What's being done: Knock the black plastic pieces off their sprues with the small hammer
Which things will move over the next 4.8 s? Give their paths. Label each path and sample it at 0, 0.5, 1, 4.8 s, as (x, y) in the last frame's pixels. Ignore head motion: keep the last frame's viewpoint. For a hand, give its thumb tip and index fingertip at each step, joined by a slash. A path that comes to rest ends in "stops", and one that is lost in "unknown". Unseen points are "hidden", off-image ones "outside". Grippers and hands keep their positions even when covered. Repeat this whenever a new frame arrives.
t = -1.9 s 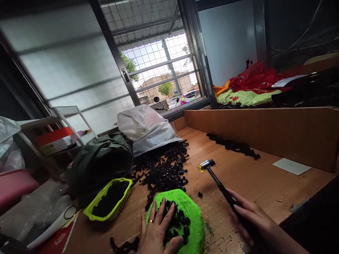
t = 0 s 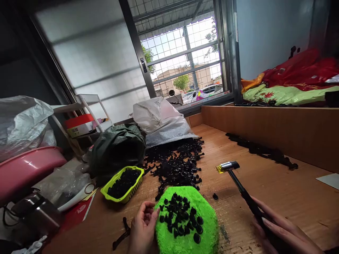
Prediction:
bunch of black plastic sprues: (123, 234) (123, 234) (123, 234) (142, 209)
left hand: (159, 207)/(158, 208) (163, 202)/(161, 208) (158, 202)/(159, 205) (154, 205)/(152, 203)

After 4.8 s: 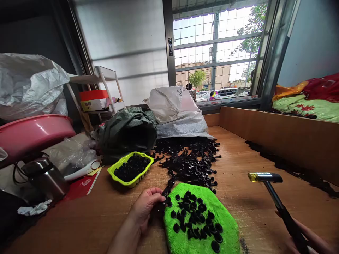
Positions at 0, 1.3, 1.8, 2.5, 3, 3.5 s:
small hammer with black handle: hidden hidden (189, 197) (214, 193) (209, 197) (200, 193)
bunch of black plastic sprues: (162, 203) (161, 206) (160, 208) (170, 191) (171, 194) (172, 193)
left hand: (166, 199)/(163, 195) (163, 201)/(161, 196) (164, 201)/(161, 197) (175, 184)/(168, 181) stops

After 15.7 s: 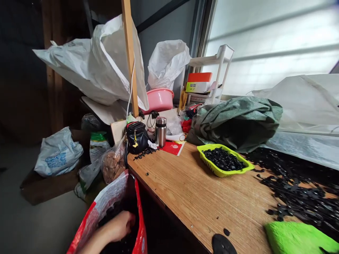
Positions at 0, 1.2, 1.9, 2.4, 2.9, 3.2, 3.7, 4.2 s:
bunch of black plastic sprues: hidden hidden (244, 196) (260, 204) stops
left hand: (129, 229)/(132, 232) (241, 191)/(253, 190) (231, 191)/(233, 187) outside outside (299, 235)/(292, 236) outside outside

